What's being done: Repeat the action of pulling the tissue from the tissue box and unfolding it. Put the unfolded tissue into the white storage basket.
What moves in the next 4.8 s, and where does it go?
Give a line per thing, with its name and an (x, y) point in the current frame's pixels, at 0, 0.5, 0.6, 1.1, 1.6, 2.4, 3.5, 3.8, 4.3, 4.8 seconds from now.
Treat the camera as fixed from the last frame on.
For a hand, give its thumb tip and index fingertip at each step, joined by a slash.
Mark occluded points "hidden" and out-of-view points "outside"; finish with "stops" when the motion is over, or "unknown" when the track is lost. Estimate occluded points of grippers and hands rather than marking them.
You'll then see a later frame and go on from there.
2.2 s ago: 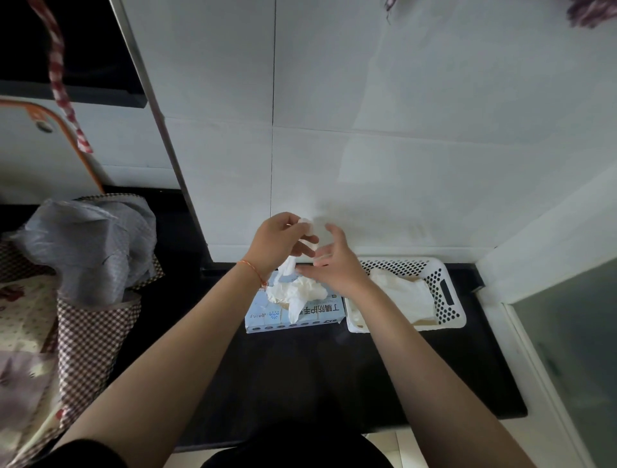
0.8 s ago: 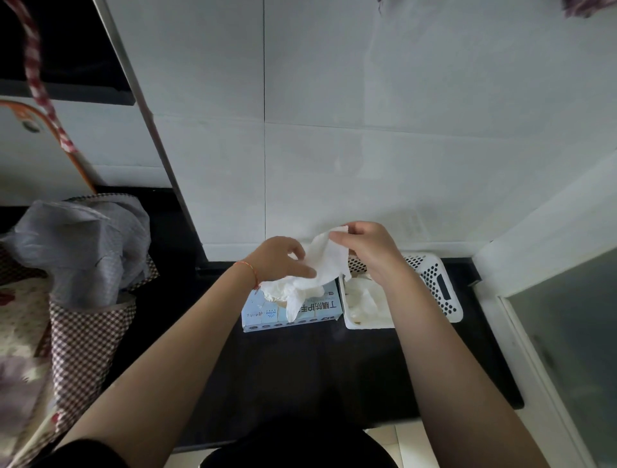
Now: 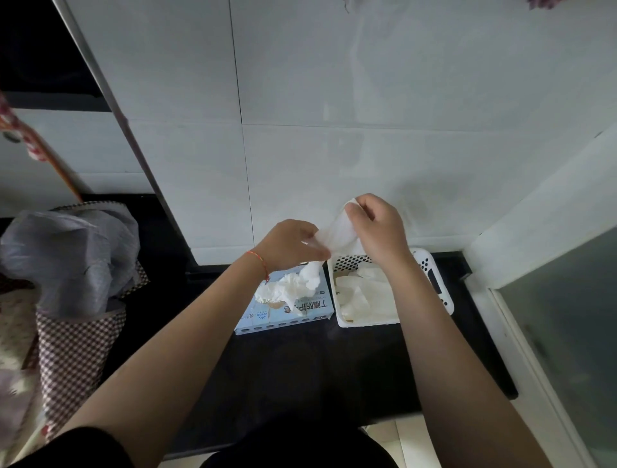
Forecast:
white disposable glove: (335, 237) (358, 280) (374, 280) (411, 265) (424, 268) (411, 273) (367, 287) stops
white disposable glove: hidden hidden hidden (279, 292) (279, 292) (279, 292) (287, 292) (291, 282) (294, 268) (297, 258)
left hand: (328, 254)/(307, 254) (328, 278)/(319, 275) (333, 276)/(328, 278) (352, 263)/(359, 265) (351, 282)/(353, 272) (373, 321)/(353, 284) (292, 317)/(276, 261) (289, 316)/(271, 259) (295, 299)/(268, 249) (283, 245)/(294, 251)
right hand: (350, 206)/(357, 221) (382, 274)/(382, 262) (391, 284)/(388, 268) (410, 281)/(395, 277) (413, 287)/(401, 278) (393, 315)/(386, 282) (296, 285)/(299, 284) (314, 259)/(312, 268) (304, 244)/(305, 245) (309, 235)/(306, 233)

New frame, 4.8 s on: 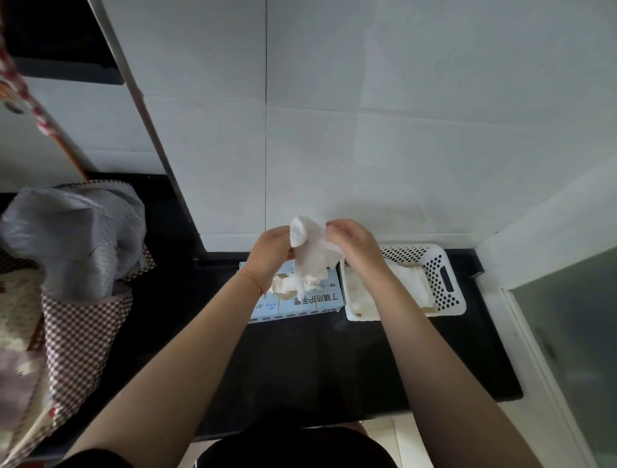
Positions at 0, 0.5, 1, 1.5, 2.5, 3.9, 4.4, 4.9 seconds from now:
white disposable glove: (312, 251) (322, 266) (345, 267) (365, 264) (435, 273) (384, 279) stops
white disposable glove: hidden hidden hidden hidden (296, 283) (290, 284) (292, 280) (314, 258)
left hand: (299, 237)/(310, 243) (292, 246)/(302, 223) (338, 251)/(333, 248) (335, 238)/(336, 242) (374, 263)/(378, 259) (298, 293)/(278, 249) (296, 294)/(277, 247) (302, 286)/(281, 242)
right hand: (327, 228)/(323, 224) (343, 233)/(339, 240) (360, 223)/(357, 232) (403, 239)/(399, 219) (427, 285)/(411, 267) (297, 282)/(299, 276) (304, 266)/(302, 273) (337, 232)/(335, 244)

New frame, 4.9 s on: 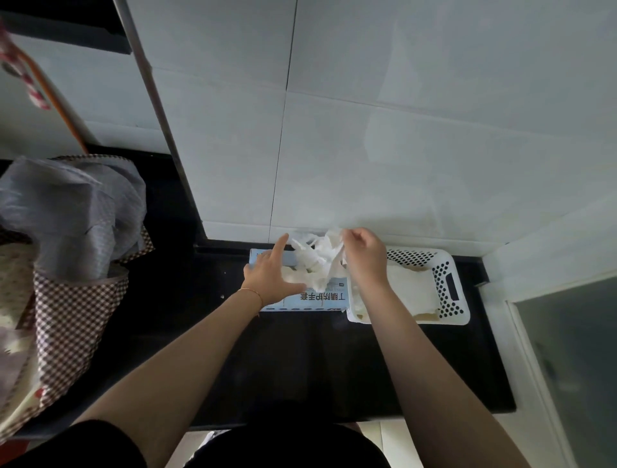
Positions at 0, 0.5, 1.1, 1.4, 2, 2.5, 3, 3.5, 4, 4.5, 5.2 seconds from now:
white disposable glove: (319, 257) (310, 264) (325, 239) (327, 247) (331, 241) (333, 255) (346, 252) (369, 281) (381, 287) (395, 291) (397, 291)
left hand: (304, 284)/(286, 236) (297, 245)/(299, 251) (311, 243)/(307, 211) (329, 224)/(312, 233) (296, 239)/(294, 236) (332, 229)/(324, 232) (344, 252)/(336, 254) (356, 257)/(348, 260) (373, 258)/(369, 252) (370, 261)/(374, 262) (354, 251)/(350, 254)
right hand: (345, 231)/(343, 244) (319, 263)/(321, 256) (334, 214)/(331, 219) (340, 196)/(340, 211) (348, 220)/(348, 222) (345, 219)/(343, 227) (377, 196)/(375, 206) (412, 253)/(415, 243) (424, 297)/(408, 281) (434, 293)/(420, 279) (373, 265)/(371, 268)

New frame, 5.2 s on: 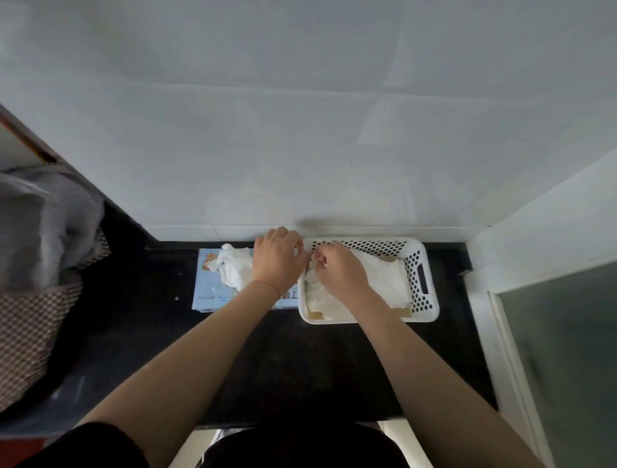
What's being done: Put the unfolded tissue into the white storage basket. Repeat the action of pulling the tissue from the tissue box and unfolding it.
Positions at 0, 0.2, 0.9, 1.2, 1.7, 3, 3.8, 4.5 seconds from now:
white disposable glove: (232, 265) (260, 270) (233, 232) (228, 242) (223, 236) (270, 269) (361, 286) (352, 286)
left hand: (297, 245)/(295, 249) (254, 253)/(253, 247) (230, 217)/(238, 215) (224, 211)/(230, 221) (196, 217)/(199, 224) (277, 229)/(269, 240) (340, 248)/(347, 249) (329, 258)/(332, 259)
right hand: (320, 259)/(318, 262) (257, 270)/(260, 261) (257, 215)/(258, 237) (243, 219)/(257, 229) (282, 222)/(278, 221) (342, 227)/(341, 216) (401, 279)/(385, 261) (370, 262)/(365, 255)

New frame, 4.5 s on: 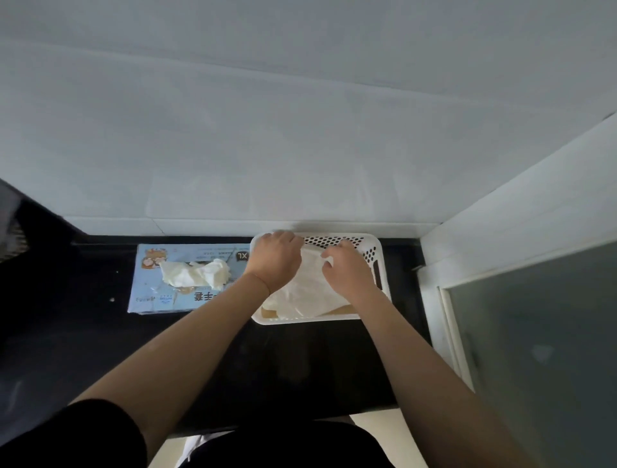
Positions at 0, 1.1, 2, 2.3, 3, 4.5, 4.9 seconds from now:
white disposable glove: (307, 287) (291, 290) (291, 290) (291, 290) (291, 290) hidden hidden
white disposable glove: (196, 274) (190, 238) (177, 244) (192, 251) (245, 274) (319, 281) (313, 282)
left hand: (286, 255)/(290, 256) (193, 265)/(181, 218) (151, 216)/(157, 222) (175, 245)/(168, 231) (229, 256)/(218, 262) (296, 289)/(288, 278) (277, 274)/(287, 269)
right hand: (328, 260)/(323, 252) (213, 197)/(215, 217) (199, 253)/(204, 255) (206, 216)/(208, 217) (250, 212)/(250, 218) (352, 269)/(349, 256) (339, 290)/(339, 274)

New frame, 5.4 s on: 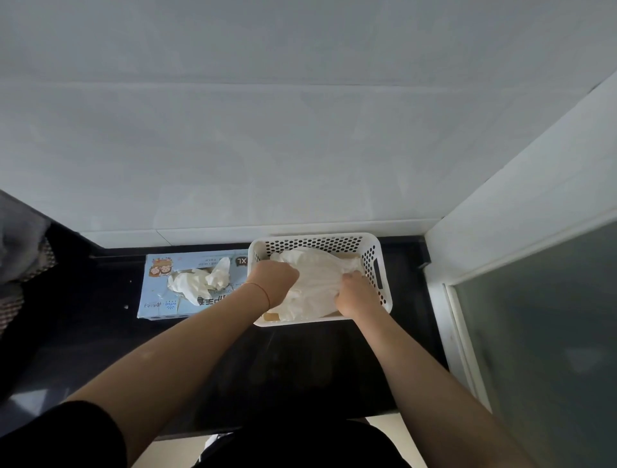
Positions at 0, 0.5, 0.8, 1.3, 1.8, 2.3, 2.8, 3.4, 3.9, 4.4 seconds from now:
white disposable glove: (199, 281) (199, 281) (199, 281) (199, 281) (191, 279) (186, 260) (169, 256) (140, 239) (158, 285) (187, 277)
left hand: (273, 275)/(281, 276) (301, 297)/(302, 270) (299, 306)/(304, 272) (225, 283)/(211, 239) (192, 299)/(181, 246) (171, 245)/(175, 248) (134, 223)/(142, 233) (96, 192)/(72, 211) (149, 255)/(166, 221) (185, 260)/(175, 261)
right hand: (338, 289)/(343, 276) (332, 290)/(326, 263) (334, 292)/(333, 269) (239, 262)/(233, 260) (214, 256)/(208, 263) (203, 219)/(191, 213) (212, 236)/(194, 223) (163, 254)/(176, 246) (151, 261)/(152, 251) (198, 245)/(198, 235)

